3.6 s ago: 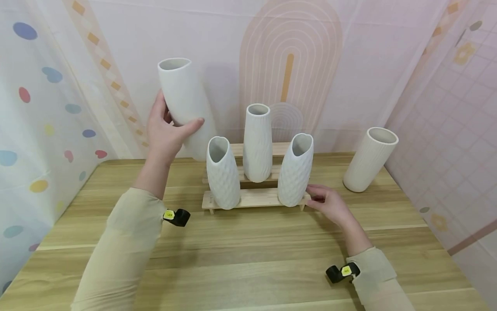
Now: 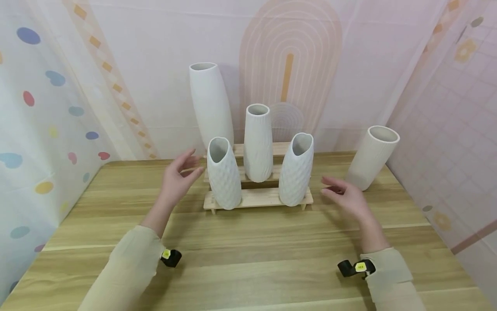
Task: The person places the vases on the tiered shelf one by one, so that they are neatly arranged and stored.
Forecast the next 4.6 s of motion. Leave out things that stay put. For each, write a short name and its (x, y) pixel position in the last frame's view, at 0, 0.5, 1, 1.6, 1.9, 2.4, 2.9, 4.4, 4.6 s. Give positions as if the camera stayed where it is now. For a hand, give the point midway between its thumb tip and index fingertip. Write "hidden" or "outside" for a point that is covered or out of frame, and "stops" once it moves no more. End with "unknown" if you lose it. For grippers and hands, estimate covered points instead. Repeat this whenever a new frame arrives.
cream cylindrical vase: (372, 158) (372, 158) (372, 158) (372, 158) (372, 158) (372, 158) (371, 159) (348, 131) (339, 123)
left hand: (188, 159) (180, 184) (192, 195) (200, 198) stops
right hand: (310, 184) (331, 181) (367, 179) (383, 171) (381, 167) (367, 154) (358, 156) (332, 132) (323, 123)

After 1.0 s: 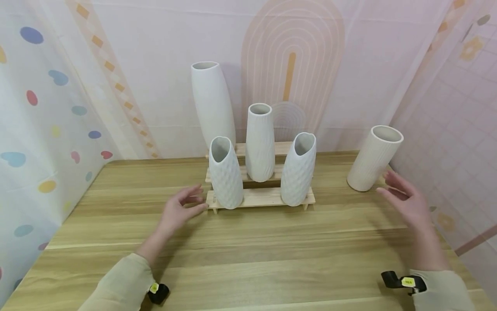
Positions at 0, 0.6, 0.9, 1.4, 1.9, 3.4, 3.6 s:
cream cylindrical vase: (374, 159) (374, 159) (374, 159) (374, 159) (374, 159) (351, 131) (342, 122)
right hand: (370, 179) (387, 171) (385, 167) (370, 154) (361, 156) (335, 132) (325, 122)

